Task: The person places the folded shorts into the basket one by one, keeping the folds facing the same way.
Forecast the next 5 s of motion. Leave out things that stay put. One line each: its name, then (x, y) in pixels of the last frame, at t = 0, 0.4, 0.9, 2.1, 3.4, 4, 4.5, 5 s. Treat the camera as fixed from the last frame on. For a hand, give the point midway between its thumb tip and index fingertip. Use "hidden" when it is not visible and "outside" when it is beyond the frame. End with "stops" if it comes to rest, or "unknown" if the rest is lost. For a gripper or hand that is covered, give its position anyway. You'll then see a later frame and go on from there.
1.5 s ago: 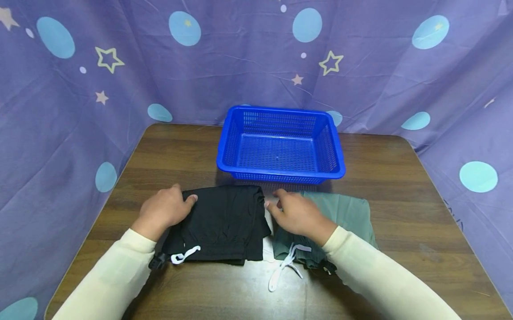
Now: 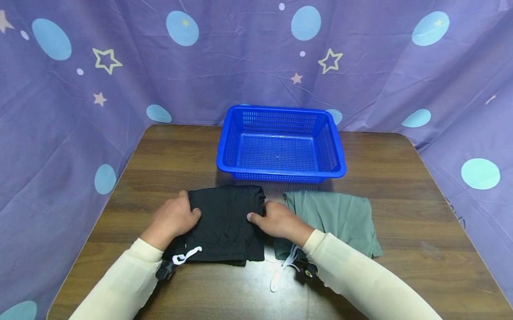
folded black shorts: (220, 224) (223, 224) (224, 221) (227, 220) (226, 215) (225, 218) (231, 204) (245, 192)
left hand: (184, 203) (189, 203) (192, 201) (193, 200) (191, 190) (188, 190) (195, 180) (207, 169)
right hand: (249, 214) (248, 216) (246, 211) (244, 215) (249, 208) (250, 209) (260, 196) (273, 183)

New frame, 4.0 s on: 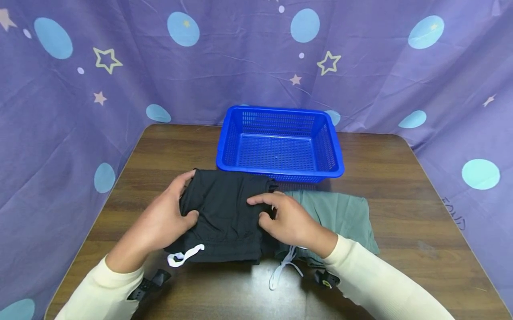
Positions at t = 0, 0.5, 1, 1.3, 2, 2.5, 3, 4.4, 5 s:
folded black shorts: (225, 216) (232, 203) (246, 190) (253, 185) (266, 172) (270, 164) (271, 158) (275, 146) (275, 141)
left hand: (189, 189) (195, 179) (208, 168) (214, 163) (227, 151) (232, 144) (233, 139) (247, 141) (246, 138)
right hand: (250, 208) (260, 195) (273, 183) (278, 178) (290, 165) (293, 156) (295, 153) (300, 142) (297, 139)

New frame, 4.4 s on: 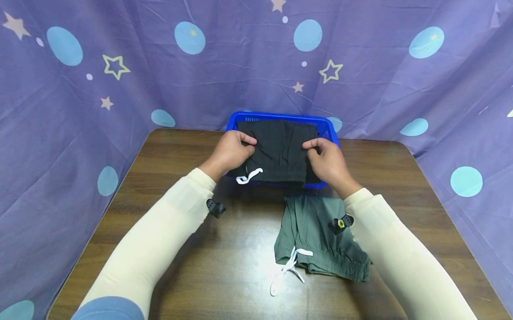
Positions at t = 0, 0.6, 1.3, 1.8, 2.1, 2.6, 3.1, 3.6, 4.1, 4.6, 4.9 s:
left hand: (250, 147) (249, 143) (251, 139) (251, 140) (253, 141) (259, 144) (259, 153) (259, 156) (258, 154) (254, 156) (251, 154)
right hand: (302, 148) (299, 145) (300, 143) (297, 143) (296, 145) (295, 149) (293, 153) stops

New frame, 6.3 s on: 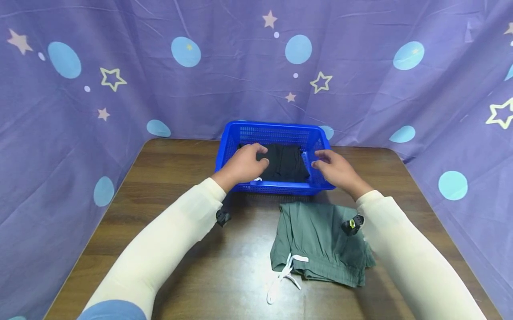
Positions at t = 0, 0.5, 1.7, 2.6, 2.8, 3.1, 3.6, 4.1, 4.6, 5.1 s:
left hand: (261, 154) (263, 161) (273, 208) (274, 219) (275, 220) (275, 223) (279, 229) (285, 230) (282, 229) (283, 224)
right hand: (308, 157) (324, 163) (351, 182) (355, 208) (355, 209) (355, 215) (352, 223) (350, 227) (347, 228) (346, 223)

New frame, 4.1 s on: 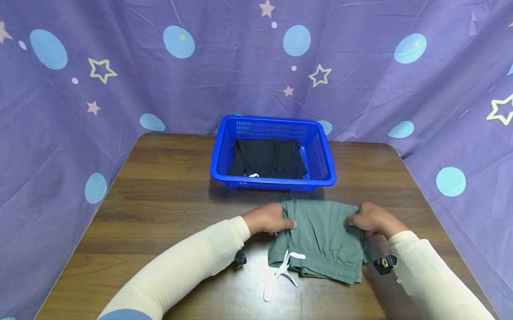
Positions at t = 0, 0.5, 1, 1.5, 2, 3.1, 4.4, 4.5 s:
folded green shorts: (319, 239) (318, 238) (318, 238) (319, 237) (319, 234) (320, 230) (299, 208) (295, 205)
left hand: (282, 227) (279, 227) (280, 222) (282, 220) (282, 218) (281, 219) (254, 199) (250, 196)
right hand: (348, 224) (345, 225) (344, 220) (343, 223) (344, 222) (349, 218) (329, 193) (325, 191)

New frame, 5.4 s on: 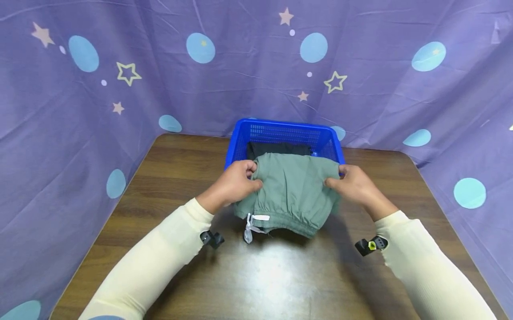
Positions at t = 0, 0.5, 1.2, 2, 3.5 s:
folded green shorts: (292, 193) (288, 186) (289, 172) (289, 159) (289, 154)
left hand: (254, 181) (250, 172) (251, 158) (252, 144) (261, 143)
right hand: (321, 181) (319, 175) (318, 162) (317, 149) (310, 144)

